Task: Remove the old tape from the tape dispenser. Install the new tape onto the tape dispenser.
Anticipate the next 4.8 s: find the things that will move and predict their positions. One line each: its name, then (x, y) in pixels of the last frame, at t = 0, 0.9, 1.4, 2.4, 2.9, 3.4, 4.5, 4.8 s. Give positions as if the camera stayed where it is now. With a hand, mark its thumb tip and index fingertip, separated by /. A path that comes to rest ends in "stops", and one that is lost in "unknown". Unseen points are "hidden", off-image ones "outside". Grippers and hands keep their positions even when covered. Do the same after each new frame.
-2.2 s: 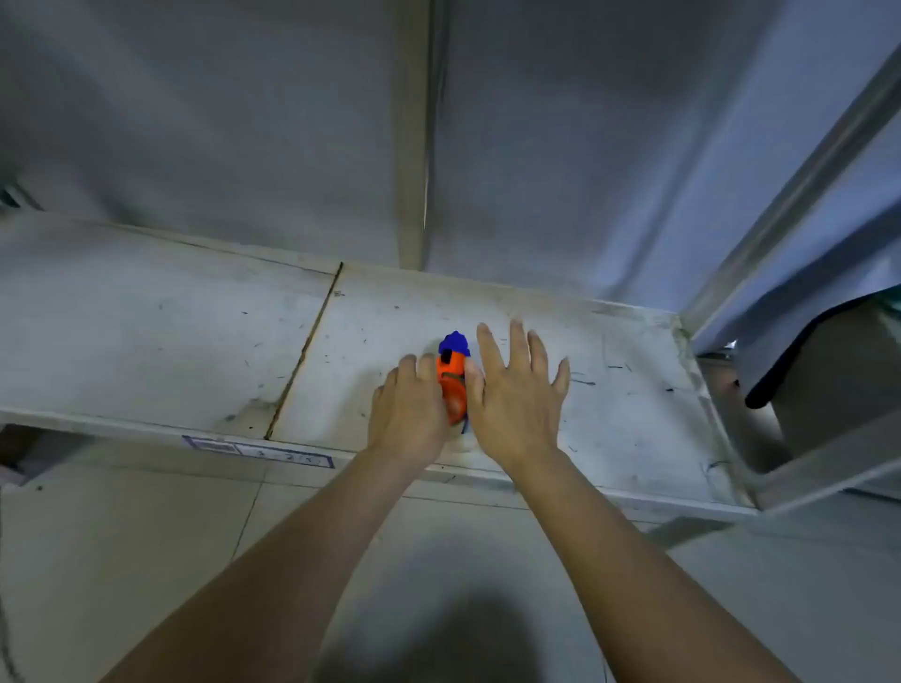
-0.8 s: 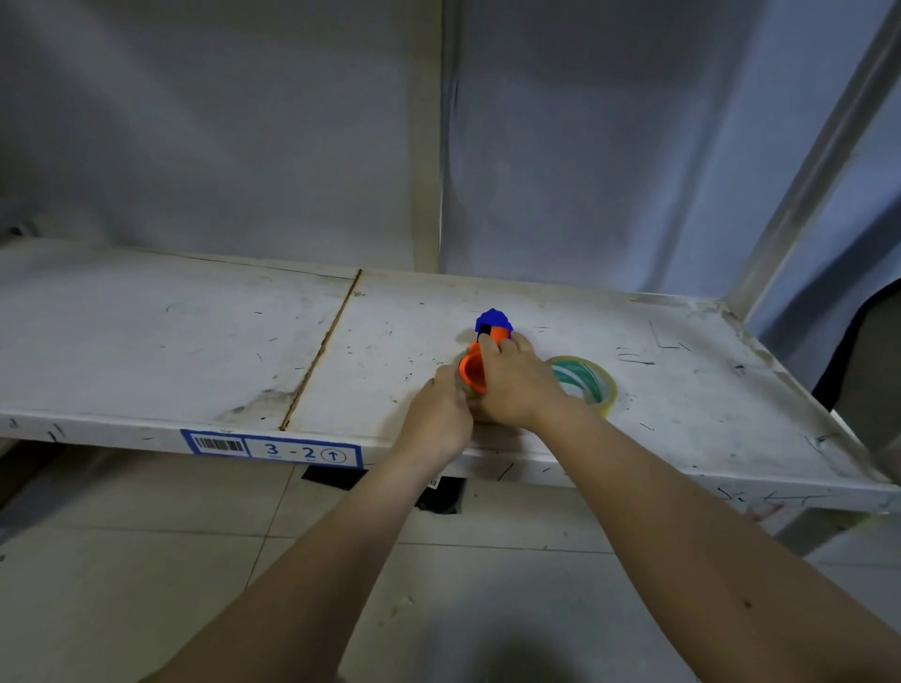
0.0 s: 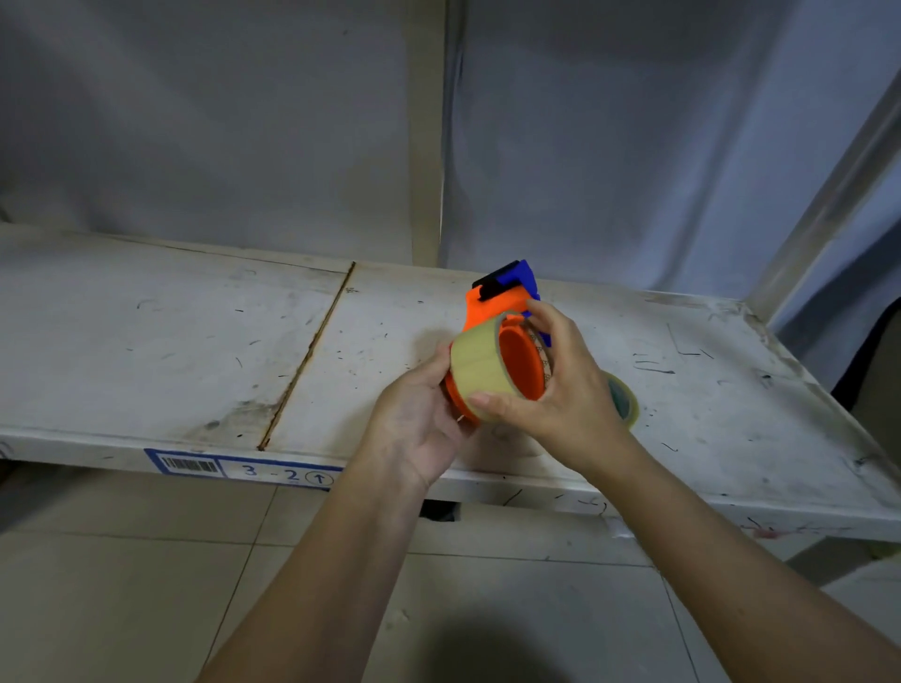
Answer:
orange and blue tape dispenser: (504, 327) (448, 344) (471, 376) (469, 370) (469, 370) (452, 386) (464, 384) (457, 360)
pale tape roll with patterned white core: (497, 368) (554, 340) (685, 395) (690, 403) stops
yellow tape roll with green core: (614, 403) (614, 403) (614, 403) (559, 387) (510, 366) (463, 359) (497, 331) (498, 344)
left hand: (448, 345)/(484, 346) (386, 351)/(404, 349) (429, 382)/(409, 371) (547, 370)/(538, 346) (435, 348)/(447, 358) (419, 383)/(440, 369) (446, 390)/(454, 385) (431, 364)/(445, 354)
right hand: (470, 397)/(520, 300) (530, 333)/(570, 285) (650, 394)/(719, 363) (541, 408)/(561, 328) (488, 391)/(514, 311) (447, 387)/(463, 308) (471, 300)/(484, 314) (480, 331)/(491, 307)

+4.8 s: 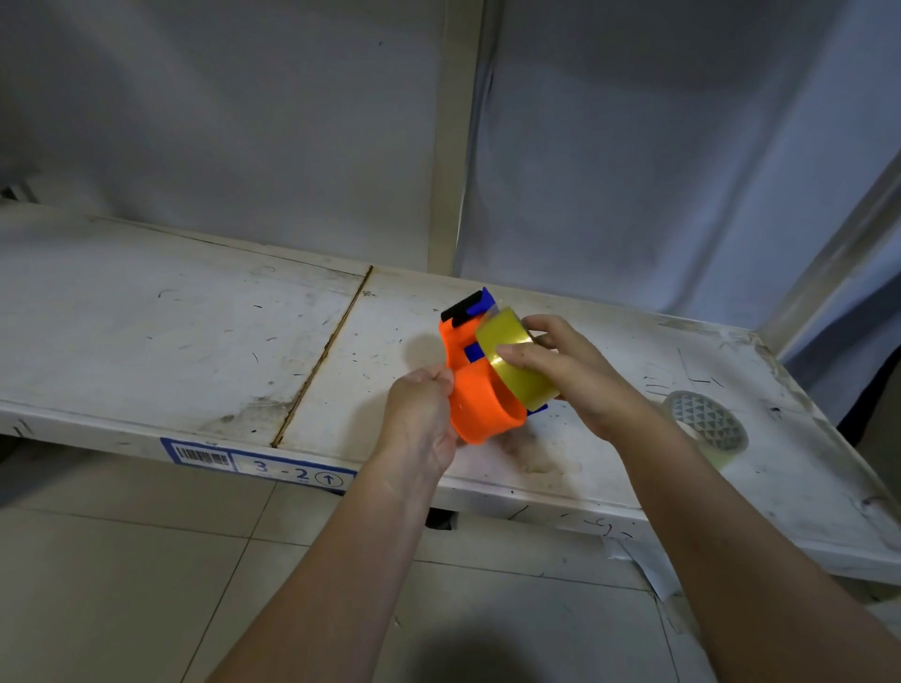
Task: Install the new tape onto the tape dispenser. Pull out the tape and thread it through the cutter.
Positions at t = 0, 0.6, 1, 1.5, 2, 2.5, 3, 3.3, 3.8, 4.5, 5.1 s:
orange and blue tape dispenser: (480, 373) (494, 336) (515, 381) (533, 399) (543, 402) (556, 412) (532, 425) (549, 424) (553, 430) (564, 441) (564, 438)
yellow tape roll with green core: (517, 359) (485, 379) (475, 402) (488, 414) (489, 402) (499, 395) (496, 399) (503, 402) (491, 414) stops
left hand: (447, 374)/(461, 365) (421, 328)/(479, 346) (497, 391)/(496, 378) (518, 398)/(470, 357) (499, 364)/(444, 338) (503, 398)/(494, 332) (523, 406)/(496, 334) (539, 411)/(511, 364) (522, 423)/(506, 374) (530, 428)/(517, 377) (526, 430)/(515, 376)
right hand: (501, 346)/(510, 322) (448, 391)/(499, 343) (478, 424)/(489, 398) (530, 440)/(514, 446) (518, 437)/(525, 450) (513, 436)/(512, 459) (522, 355)/(522, 369) (536, 367)/(560, 404) (586, 394)/(596, 428) (588, 426)/(602, 433) (596, 412)/(606, 438)

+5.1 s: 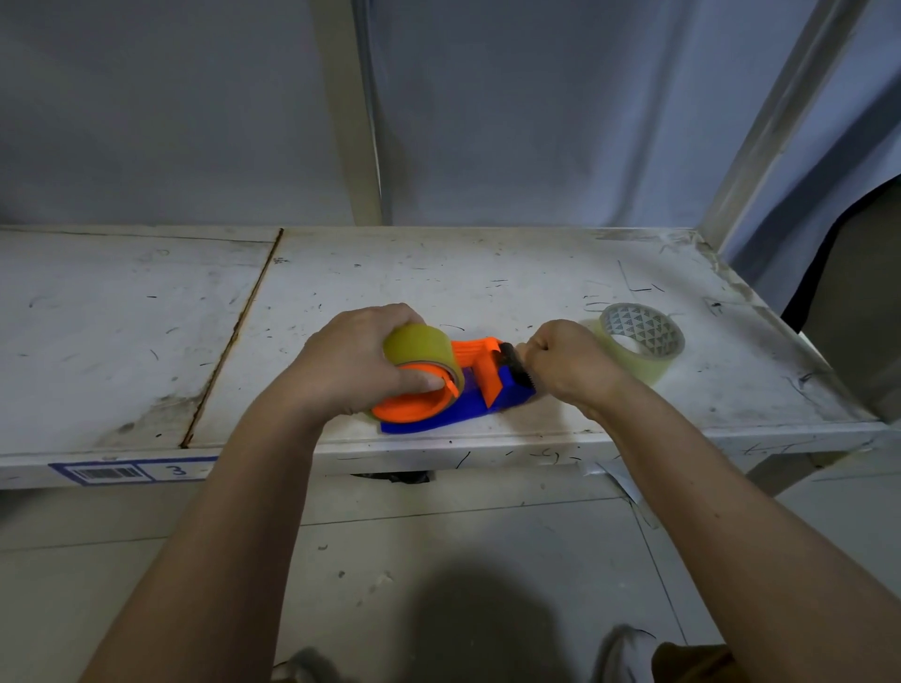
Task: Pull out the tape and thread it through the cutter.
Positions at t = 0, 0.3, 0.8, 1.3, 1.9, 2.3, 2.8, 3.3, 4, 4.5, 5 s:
orange and blue tape dispenser: (459, 383) (454, 380) (452, 380) (430, 378) (392, 367) (371, 364) (347, 355) (350, 355) (371, 336) (417, 318) (426, 325)
yellow tape roll with green core: (418, 370) (409, 370) (402, 373) (384, 398) (348, 399) (339, 399) (325, 396) (328, 397) (359, 385) (411, 357) (422, 361)
left hand: (447, 377)/(431, 322) (441, 377)/(428, 324) (429, 379)/(413, 326) (495, 389)/(468, 311) (441, 378)/(431, 301) (424, 370)/(414, 293) (381, 352)/(381, 283) (389, 347)/(386, 279) (354, 251)/(358, 258) (374, 332)/(375, 316) (391, 333)/(387, 318)
right hand: (528, 343)/(538, 368) (574, 333)/(586, 363) (561, 356)/(537, 362) (536, 322)/(542, 332) (529, 307)/(524, 306) (494, 293)/(488, 289) (409, 355)/(393, 335) (402, 401)/(384, 339) (385, 376)/(399, 353) (426, 311)/(435, 344) (449, 302)/(464, 368)

